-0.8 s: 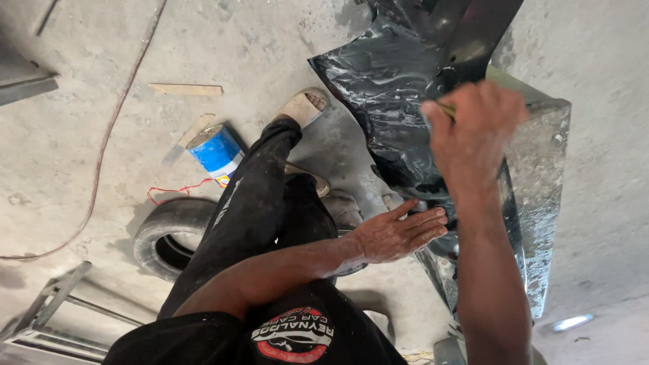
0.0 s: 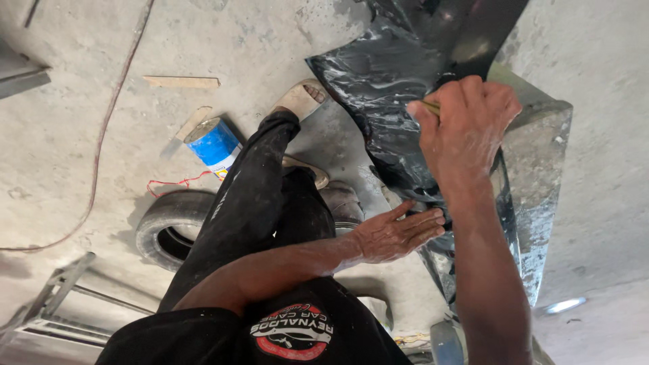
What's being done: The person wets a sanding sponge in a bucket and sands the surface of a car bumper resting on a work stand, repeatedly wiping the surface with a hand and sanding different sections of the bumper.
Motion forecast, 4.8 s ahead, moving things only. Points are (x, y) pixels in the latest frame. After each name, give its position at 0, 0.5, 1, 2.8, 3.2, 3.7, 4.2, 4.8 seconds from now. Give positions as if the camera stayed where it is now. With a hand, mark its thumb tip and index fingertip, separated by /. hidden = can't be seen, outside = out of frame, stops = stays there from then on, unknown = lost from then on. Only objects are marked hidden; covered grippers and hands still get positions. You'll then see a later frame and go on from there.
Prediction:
yellow and gray sanding sponge: (431, 106) (485, 273) (349, 283) hidden (380, 288) (427, 353) (403, 324) (429, 326)
gray water bucket: (342, 218) (342, 218) (342, 218) (320, 234) (338, 253) stops
left hand: (417, 243)/(441, 227) (408, 246)/(436, 229) (415, 232)/(444, 199) (456, 268)/(507, 277) (438, 275)/(479, 274) (432, 296)/(462, 301) (422, 308)/(445, 314) (479, 302)/(498, 304)
right hand: (417, 113)/(437, 118) (500, 276)/(500, 275) (359, 287)/(360, 282) (343, 246)/(347, 234) (385, 293)/(388, 285) (427, 351)/(429, 347) (404, 323)/(403, 317) (430, 323)/(437, 326)

